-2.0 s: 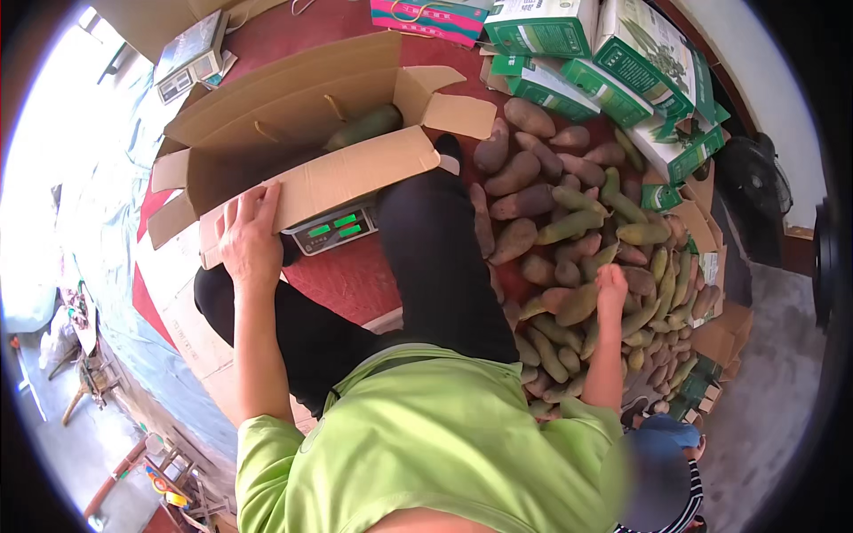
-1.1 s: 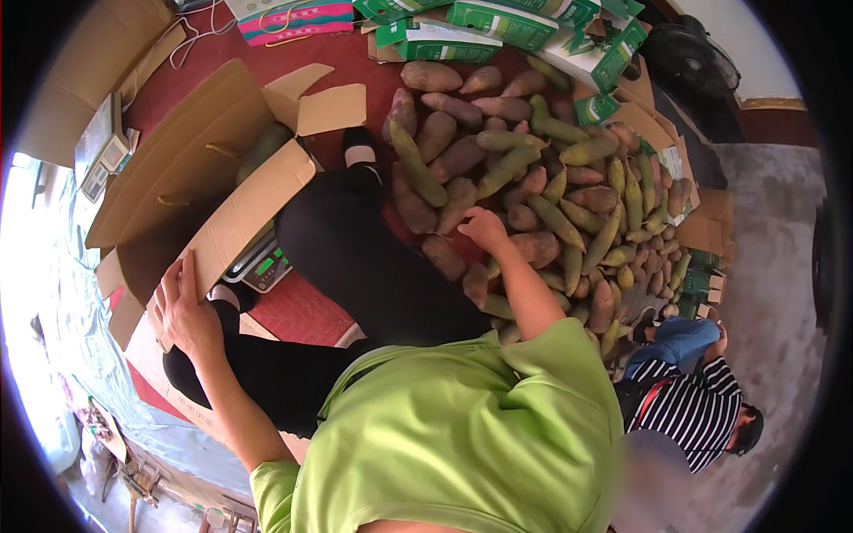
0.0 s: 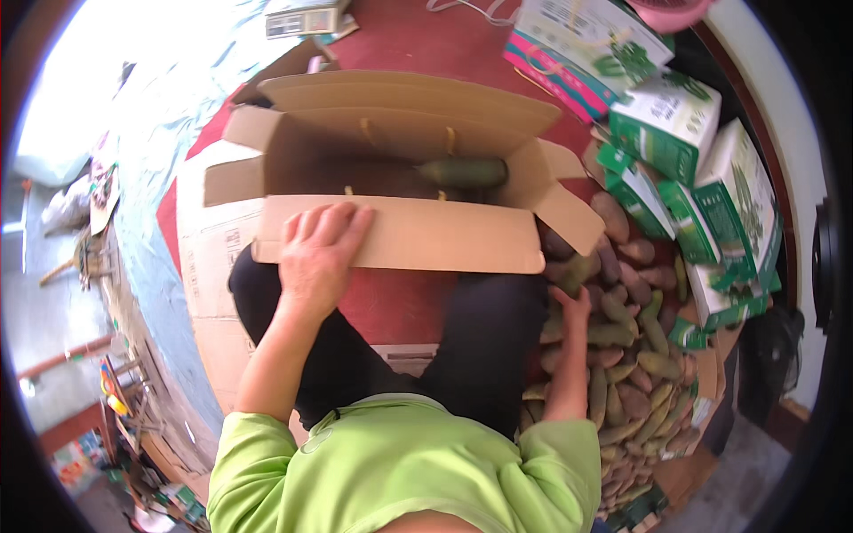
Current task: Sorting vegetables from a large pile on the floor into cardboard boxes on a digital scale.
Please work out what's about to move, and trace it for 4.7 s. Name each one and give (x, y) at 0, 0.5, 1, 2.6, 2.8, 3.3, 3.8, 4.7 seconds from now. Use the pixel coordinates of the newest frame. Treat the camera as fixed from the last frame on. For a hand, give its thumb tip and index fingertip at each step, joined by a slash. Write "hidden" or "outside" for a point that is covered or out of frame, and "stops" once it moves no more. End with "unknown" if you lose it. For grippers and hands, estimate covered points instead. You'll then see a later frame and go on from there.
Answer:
green radish: (573, 272) (598, 153) (373, 165) (394, 176) (394, 176) (394, 176) hidden hidden
green radish: (608, 336) (608, 336) (608, 336) (608, 336) (598, 339) (690, 324) (446, 164) (454, 179)
left hand: (348, 243)/(365, 210) (358, 239)/(371, 206) (362, 242)/(380, 209) (335, 235)/(362, 205) (342, 235)/(367, 206) (345, 238)/(369, 206) (342, 232)/(368, 204) (326, 217)/(354, 188)
right hand: (556, 290)/(569, 280) (602, 222)/(613, 153) (396, 194)/(393, 149) (615, 336)/(629, 333) (611, 343)/(623, 338) (701, 363)/(723, 358) (503, 180)/(535, 153) (552, 353)/(559, 348)

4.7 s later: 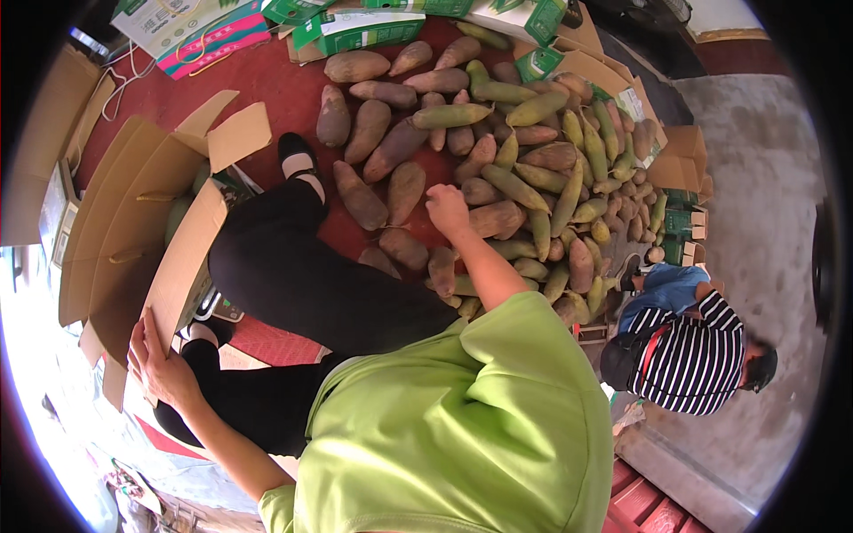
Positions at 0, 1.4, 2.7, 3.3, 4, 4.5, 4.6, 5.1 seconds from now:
green radish: (450, 116) (450, 116) (450, 116) (450, 116) (450, 116) (463, 116) (465, 118) (471, 111)
right hand: (430, 204)/(431, 193) (495, 210)/(517, 197) (131, 261)/(112, 234) (402, 218)/(402, 210) (437, 170)/(436, 154) (426, 129)/(420, 119) (426, 129)/(422, 124) (462, 117)/(467, 92)

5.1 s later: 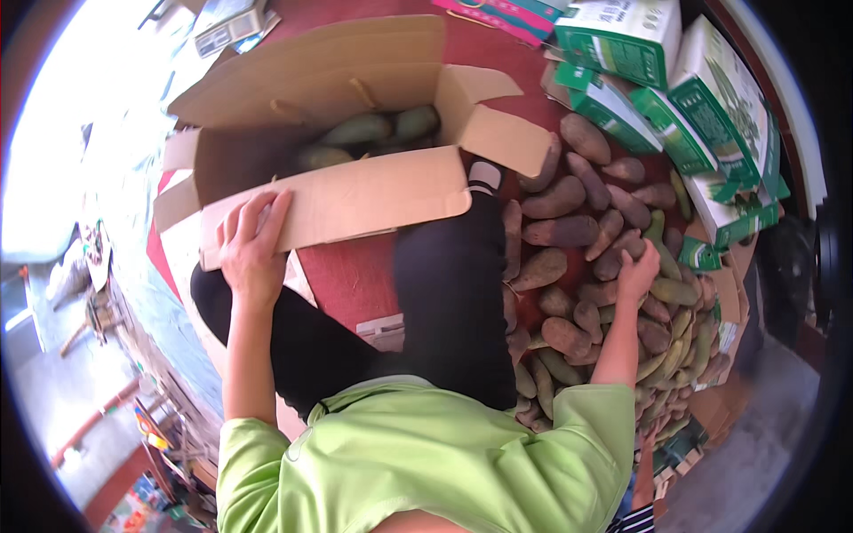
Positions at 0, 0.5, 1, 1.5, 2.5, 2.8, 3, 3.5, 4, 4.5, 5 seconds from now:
green radish: (634, 253) (694, 201) hidden hidden (335, 122) (335, 122) (335, 122) (335, 122) (335, 122) (335, 122) hidden
green radish: (592, 427) (592, 427) (592, 427) (592, 427) (592, 427) (592, 427) (592, 427) (586, 410) (613, 355) (625, 219) (324, 134)
left hand: (271, 231)/(285, 193) (274, 229)/(288, 192) (274, 222)/(293, 186) (267, 229)/(288, 189) (249, 211)/(269, 178) (248, 210)/(270, 176) (252, 209)/(271, 177) (249, 216)/(269, 180) (267, 229)/(285, 192) (276, 224)/(285, 194) (276, 221)/(277, 199)
right hand: (626, 253)/(645, 239) (738, 259)/(747, 236) (396, 96)/(406, 58) (557, 221)/(564, 208) (537, 317)/(541, 311) (599, 367)/(606, 367) (602, 386)/(621, 394) (592, 386)/(608, 385) (602, 344)/(622, 334) (689, 188)/(745, 168) (360, 97)/(387, 42)

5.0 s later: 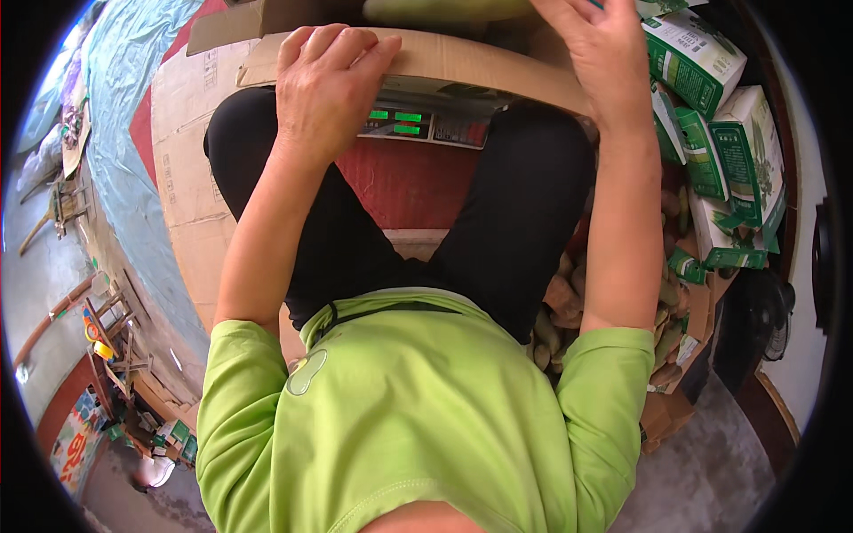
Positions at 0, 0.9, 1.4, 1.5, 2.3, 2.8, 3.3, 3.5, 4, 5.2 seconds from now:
green radish: (446, 9) (426, 19) stops
green radish: (582, 334) (582, 334) (582, 334) (582, 334) (582, 334) (593, 317) (691, 183) (662, 62) (532, 20) hidden
left hand: (372, 64)/(394, 38) (344, 49)/(374, 23) (337, 38)/(358, 18) (340, 40)/(361, 18) (359, 63)/(385, 35) (371, 63)/(392, 38) (376, 85)/(397, 65) (373, 87)/(392, 65) (375, 68)/(386, 51) (344, 50)/(354, 30)
right hand: outside (511, 264)/(513, 260) (554, 304)/(559, 303) (566, 323)/(574, 324) (560, 335)/(574, 344) (569, 325)/(585, 332) (661, 215)/(687, 199) (661, 128)/(688, 87) (555, 53)/(563, 1) outside

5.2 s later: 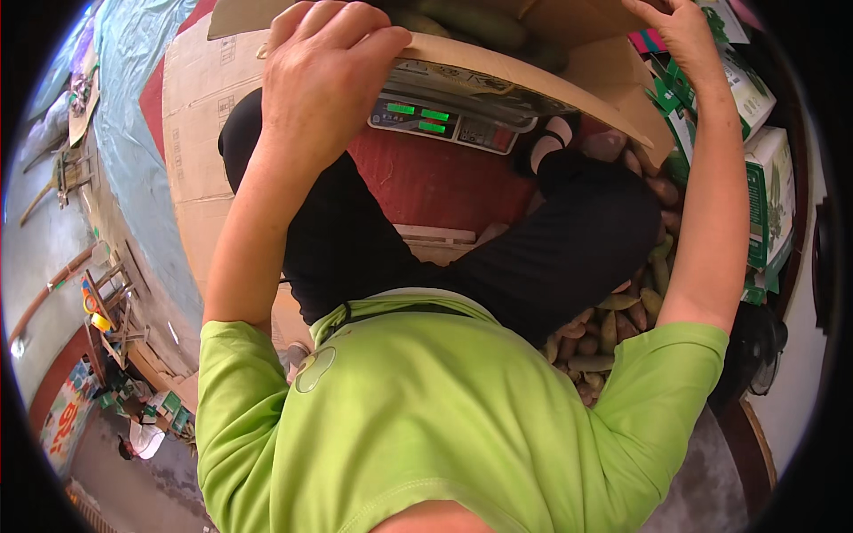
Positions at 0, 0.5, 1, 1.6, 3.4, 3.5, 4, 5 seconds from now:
cardboard radish gift box: (480, 56) (477, 13) outside (161, 228) hidden hidden hidden hidden
green and white radish gift box: (769, 193) (769, 193) (769, 193) (769, 193) (769, 193) (769, 193) (768, 207) (742, 288)
left hand: (392, 52)/(406, 33) (379, 24)/(386, 20) (150, 93)/(143, 94) (132, 312)/(132, 310) unknown
right hand: (633, 4)/outside outside unknown

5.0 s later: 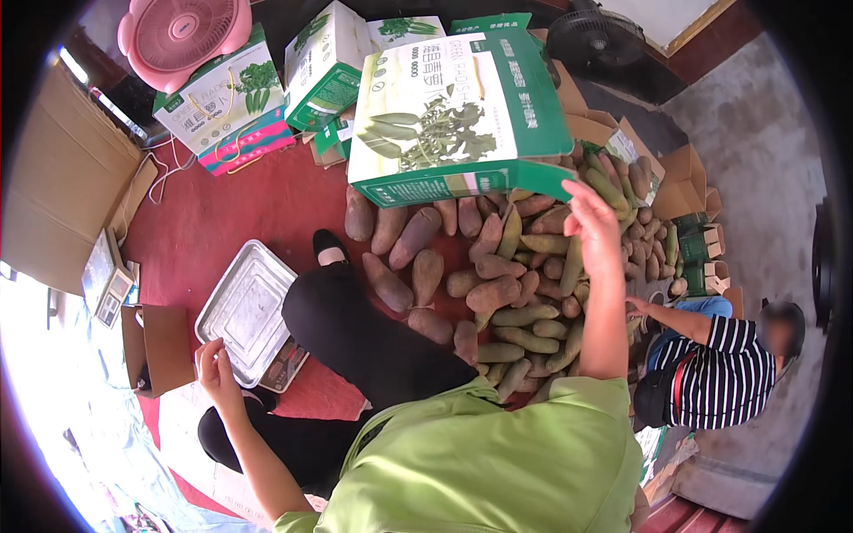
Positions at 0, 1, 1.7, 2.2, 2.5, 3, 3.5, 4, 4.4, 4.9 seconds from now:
green and white radish gift box: (453, 117) (458, 227) (438, 223) (222, 233) (189, 335) (204, 325) (208, 315) stops
green radish: hidden hidden hidden hidden hidden hidden (506, 281) (506, 281) (503, 258) (508, 264)
left hand: (222, 352)/(221, 343) (227, 357)/(224, 348) (230, 364)/(225, 355) (232, 368)/(225, 358) (240, 371)/(220, 357) (252, 375)/(231, 354) (191, 397)/(176, 390) (190, 383)/(167, 370) (192, 391)/(183, 388) (208, 392)/(203, 377)
right hand: (575, 197)/(566, 184) (508, 250)/(525, 204) (475, 200)/(481, 187) (234, 228)/(235, 210) (213, 320)/(213, 316) (217, 325)/(218, 325) (229, 346)/(221, 344) (427, 278)/(423, 263) (505, 271)/(509, 243) (514, 278)/(510, 254)

